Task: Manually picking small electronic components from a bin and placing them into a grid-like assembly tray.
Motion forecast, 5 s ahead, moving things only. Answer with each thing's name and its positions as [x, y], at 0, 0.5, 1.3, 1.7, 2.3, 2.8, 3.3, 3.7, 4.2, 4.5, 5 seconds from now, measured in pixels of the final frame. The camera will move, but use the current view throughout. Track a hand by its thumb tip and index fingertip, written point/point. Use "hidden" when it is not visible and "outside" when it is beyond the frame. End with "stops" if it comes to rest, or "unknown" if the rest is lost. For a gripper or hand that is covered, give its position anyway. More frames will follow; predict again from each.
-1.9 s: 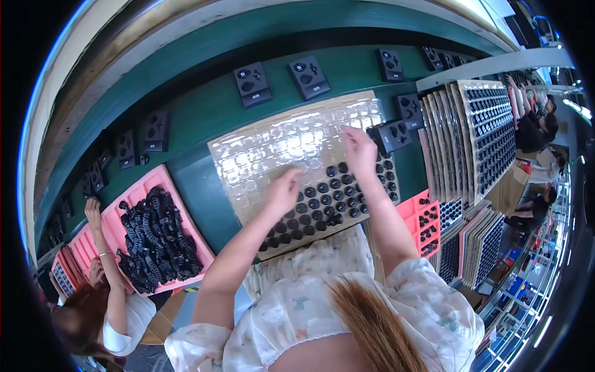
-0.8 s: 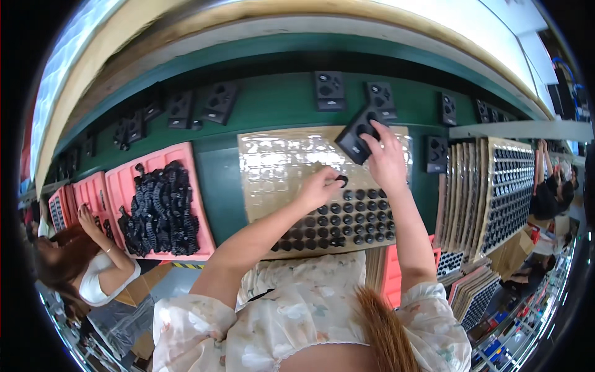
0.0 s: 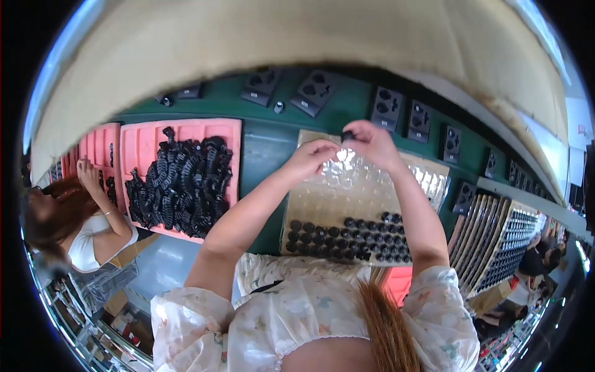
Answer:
small round black component: [348, 137] [364, 108] hidden hidden hidden hidden hidden hidden hidden hidden hidden
small round black component: hidden hidden [314, 183] [337, 167] [370, 107] hidden hidden hidden hidden hidden hidden
small round black component: [278, 107] [278, 107] [278, 107] [278, 107] hidden hidden [339, 144] hidden hidden hidden [370, 97]
black box insert with recesses: [387, 108] [387, 108] [381, 121] [425, 141] [425, 141] [425, 141] [425, 141] hidden hidden hidden hidden
left hand: [335, 152]/[337, 151] [333, 217]/[332, 212] [316, 184]/[314, 180] [329, 162]/[334, 161] [330, 138]/[331, 122] [324, 152]/[326, 140] [334, 153]/[339, 138] [334, 149]/[340, 148] [342, 159]/[344, 155] [346, 163]/[343, 158] [330, 158]/[334, 145]
right hand: [347, 146]/[343, 129] [360, 112]/[365, 104] [381, 108]/[394, 105] [379, 129]/[386, 119] [372, 117]/[377, 106] [385, 117]/[394, 108] [390, 116]/[400, 107] [377, 129]/[387, 117] [376, 122]/[381, 109] [371, 121]/[375, 107] [370, 100]/[373, 94]

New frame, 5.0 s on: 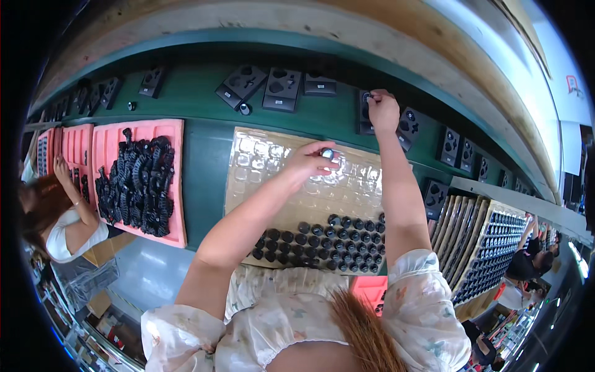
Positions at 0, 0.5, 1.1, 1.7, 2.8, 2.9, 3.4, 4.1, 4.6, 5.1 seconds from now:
small round black component: [327, 154] [327, 140] [373, 117] hidden [395, 112] hidden hidden hidden hidden hidden
small round black component: hidden hidden hidden [305, 193] [319, 169] [325, 167] [340, 165] [403, 120] hidden hidden
small round black component: hidden hidden [362, 201] [362, 201] [362, 201] [362, 201] [362, 201] [359, 187] [358, 179] [345, 173]
small round black component: [244, 109] [244, 109] [244, 109] [244, 109] [244, 109] [244, 109] [244, 109] [244, 109] [244, 109] [395, 151]
black box insert with recesses: [320, 82] [320, 82] [320, 82] [367, 100] [392, 128] [389, 130] [439, 153] stops
left hand: [331, 159]/[334, 146] [326, 148]/[331, 130] [314, 211]/[318, 200] [303, 196]/[307, 188] [315, 171]/[320, 161] [320, 167]/[325, 159] [333, 160]/[338, 153] [362, 215]/[367, 210] [356, 180]/[357, 177] [342, 173]/[343, 170]
right hand: [370, 100]/[374, 94] [364, 90]/[390, 77] [363, 123]/[367, 113] [373, 85]/[377, 74] [397, 111]/[410, 107] [387, 114]/[403, 103] [352, 165]/[352, 143] [407, 120]/[409, 118] [412, 122]/[417, 118] [389, 153]/[400, 147]

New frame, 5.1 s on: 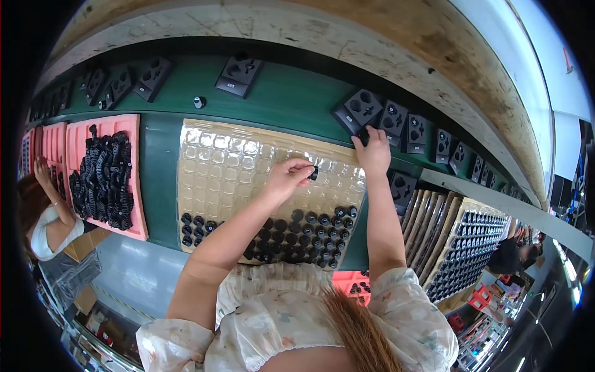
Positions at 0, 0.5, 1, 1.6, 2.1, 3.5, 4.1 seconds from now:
small round black component: [312, 172] [325, 164] [321, 166] [315, 158] hidden hidden hidden
small round black component: [363, 136] [388, 115] hidden hidden hidden hidden hidden
small round black component: [199, 102] [199, 102] [199, 102] [199, 102] [238, 115] [223, 192] [258, 79]
black box insert with recesses: [358, 111] [358, 111] [379, 115] [402, 120] [395, 144] [395, 144] hidden
left hand: [312, 169]/[312, 166] [317, 158]/[322, 158] [313, 162]/[316, 161] [311, 153]/[316, 152] [276, 128]/[271, 109] [281, 193]/[281, 182] [308, 224]/[305, 218]
right hand: [358, 137]/[369, 128] [387, 117]/[387, 112] [399, 103]/[398, 103] [381, 117]/[389, 109] [320, 99]/[325, 89] [285, 162]/[283, 149] [291, 71]/[297, 69]

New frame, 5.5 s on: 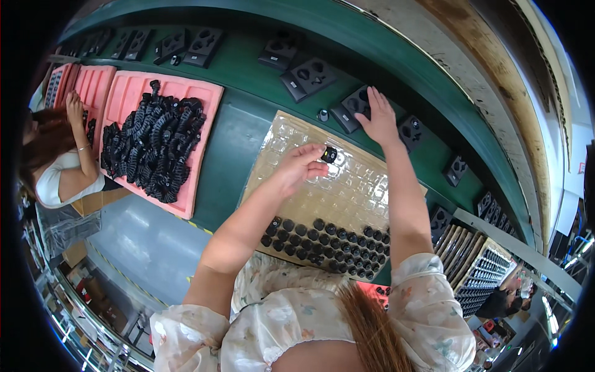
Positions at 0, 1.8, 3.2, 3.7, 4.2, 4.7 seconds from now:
small round black component: hidden [321, 190] hidden [415, 130] [427, 139] [427, 139]
small round black component: [323, 115] [323, 115] [389, 156] [376, 161] [388, 176] [430, 174]
black box insert with recesses: [308, 78] [308, 78] [403, 143] [417, 143] stops
left hand: [322, 149]/[327, 148] [321, 195]/[321, 185] [385, 157]/[381, 152] [374, 162]/[370, 158] [380, 171]/[380, 169] [376, 239]/[380, 231]
right hand: [358, 113]/[372, 87] [393, 130]/[411, 124] [410, 129]/[416, 125] [419, 130]/[419, 129] [410, 159]/[412, 144] [418, 174]/[421, 165]

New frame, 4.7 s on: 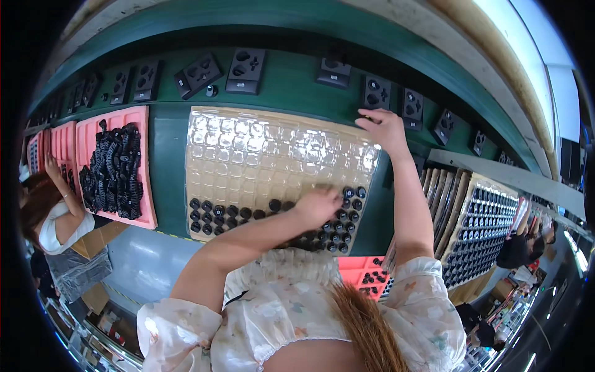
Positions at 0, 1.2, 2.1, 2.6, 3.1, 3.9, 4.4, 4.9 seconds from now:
small round black component: hidden [325, 158] [371, 113] [340, 71] [358, 76] hidden hidden hidden
small round black component: hidden hidden hidden [342, 182] [306, 151] [349, 100] [357, 88] [370, 86]
small round black component: [212, 90] [212, 90] [212, 90] [212, 90] [212, 90] [290, 103] [337, 116] [334, 118]
black box insert with recesses: [198, 74] [198, 74] [198, 74] [198, 74] [198, 74] [198, 74] [345, 91] [365, 96]
left hand: [335, 208]/[338, 198] [325, 160]/[324, 153] [348, 194]/[353, 183] [341, 189]/[344, 177] [308, 156]/[306, 143] [318, 109]/[300, 82] [338, 111]/[320, 89] [340, 125]/[336, 115]
right hand: [360, 122]/[362, 111] [371, 66]/[378, 58] [357, 119]/[356, 105] [341, 71]/[345, 65] [358, 77]/[362, 75] [340, 111]/[353, 98] [360, 89]/[359, 82] [370, 86]/[372, 82]

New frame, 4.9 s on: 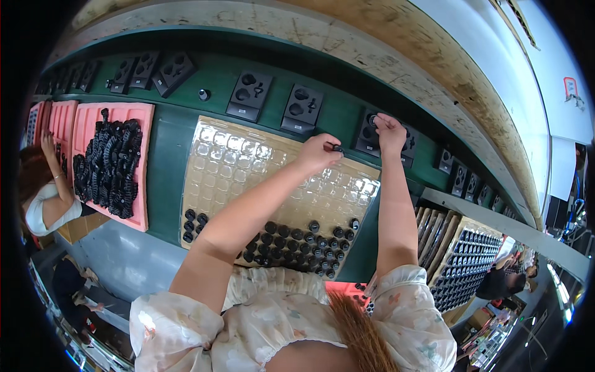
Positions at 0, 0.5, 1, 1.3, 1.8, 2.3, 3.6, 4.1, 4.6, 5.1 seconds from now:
small round black component: [336, 148] [329, 157] [333, 171] [372, 144] [359, 117] hidden hidden hidden hidden hidden
small round black component: hidden hidden hidden hidden [352, 210] [325, 173] [369, 121] hidden hidden hidden
small round black component: hidden hidden hidden hidden hidden hidden [318, 213] [316, 188] [320, 167] [324, 145]
small round black component: [204, 94] [204, 94] [204, 94] [204, 94] [204, 94] [204, 94] [204, 94] [204, 94] [354, 135] [340, 103]
black box insert with recesses: [370, 132] [379, 136] [400, 153] [400, 153] [400, 153] [400, 153] hidden hidden hidden hidden
black box insert with recesses: [173, 73] [173, 73] [173, 73] [173, 73] [173, 73] [173, 73] [173, 73] [173, 73] [317, 106] [342, 119]
left hand: [341, 156]/[338, 146] [332, 164]/[330, 153] [332, 177]/[329, 147] [350, 225]/[356, 217] [350, 214]/[353, 208] [324, 175]/[322, 167] [318, 217]/[320, 209] [315, 192]/[314, 184] [308, 135]/[302, 126] [327, 148]/[321, 141]
right hand: [374, 119]/[376, 115] [385, 125]/[388, 120] [338, 174]/[335, 158] [365, 146]/[369, 135] [359, 115]/[363, 113] [369, 131]/[374, 120] [372, 120]/[376, 118] [375, 131]/[379, 127] [347, 137]/[356, 123] [347, 103]/[349, 99]

